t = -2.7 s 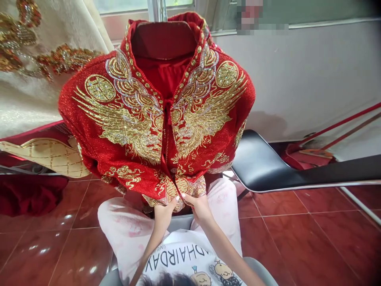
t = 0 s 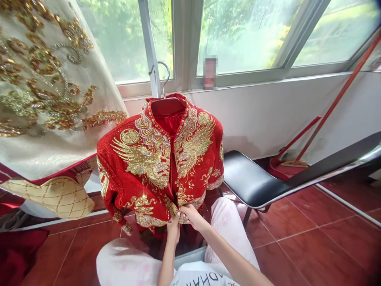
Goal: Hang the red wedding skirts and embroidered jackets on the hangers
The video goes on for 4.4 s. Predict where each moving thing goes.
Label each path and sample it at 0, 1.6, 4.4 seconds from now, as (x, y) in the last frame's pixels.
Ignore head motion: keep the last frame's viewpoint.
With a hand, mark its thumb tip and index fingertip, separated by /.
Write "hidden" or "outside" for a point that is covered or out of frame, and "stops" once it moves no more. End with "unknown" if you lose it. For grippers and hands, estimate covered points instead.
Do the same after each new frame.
right hand: (180, 211)/(184, 213) (208, 119)/(208, 114) (197, 170)/(194, 159)

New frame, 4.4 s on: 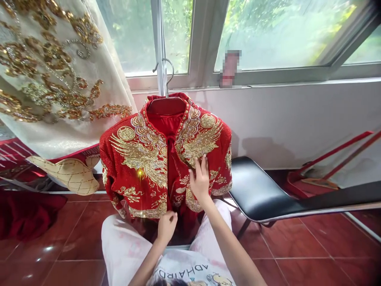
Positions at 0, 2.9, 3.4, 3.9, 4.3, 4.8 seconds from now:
red jacket with gold phoenix embroidery: (167, 159) hidden (314, 195) stops
red pleated skirt with gold medallions: (179, 222) (179, 222) (179, 222) (172, 165) (172, 168) (172, 168)

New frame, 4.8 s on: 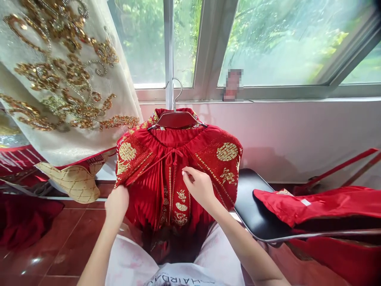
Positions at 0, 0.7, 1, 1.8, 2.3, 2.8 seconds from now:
left hand: (121, 191)/(124, 196) (178, 172)/(181, 168) (162, 212)/(158, 213) (166, 185)/(169, 186) (153, 187)/(159, 191) (143, 160)/(127, 142)
right hand: (184, 173)/(181, 173) (186, 169)/(181, 168) (204, 219)/(201, 220) (173, 185)/(172, 190) (180, 214)/(176, 218) (200, 146)/(222, 126)

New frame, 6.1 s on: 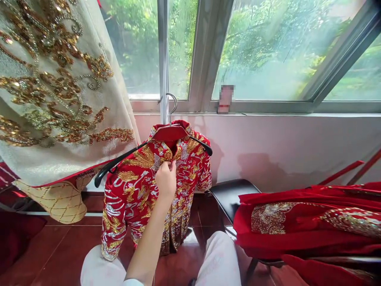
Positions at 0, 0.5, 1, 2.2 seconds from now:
red jacket with gold and silver dragon embroidery: (156, 187) (160, 184) (162, 187) (153, 174)
left hand: (173, 162)/(173, 165) (176, 202)/(175, 211) unknown

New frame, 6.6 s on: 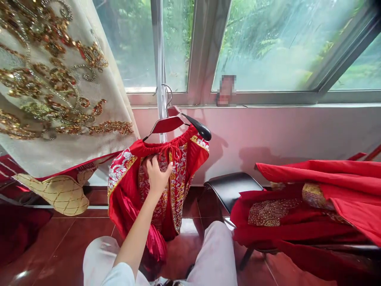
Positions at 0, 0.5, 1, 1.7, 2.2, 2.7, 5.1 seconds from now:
red skirt with silver floral panels: (158, 187) (161, 184) (156, 190) (157, 194) (163, 196) (163, 189) (164, 199)
left hand: (169, 161)/(159, 156) (173, 158)/(168, 156) (170, 179)/(174, 185) (128, 201)/(130, 200) (144, 200)/(140, 205) (140, 223)/(136, 223) (100, 156)/(108, 155)

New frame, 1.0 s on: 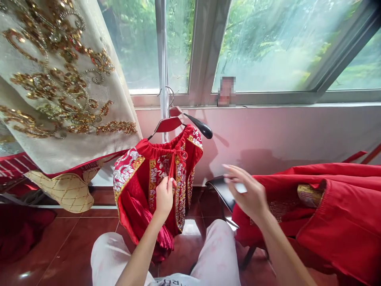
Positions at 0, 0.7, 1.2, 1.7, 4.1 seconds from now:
red skirt with silver floral panels: (160, 187) (161, 190) (168, 191) (166, 186) (168, 195)
left hand: (174, 177)/(177, 182) (133, 198)/(135, 198) (150, 194)/(146, 199) (144, 219)/(141, 219) (107, 154)/(114, 154)
right hand: (215, 176)/(210, 164) (175, 175)/(173, 174) (183, 186)/(184, 190) (176, 210)/(189, 219) (226, 152)/(221, 150)

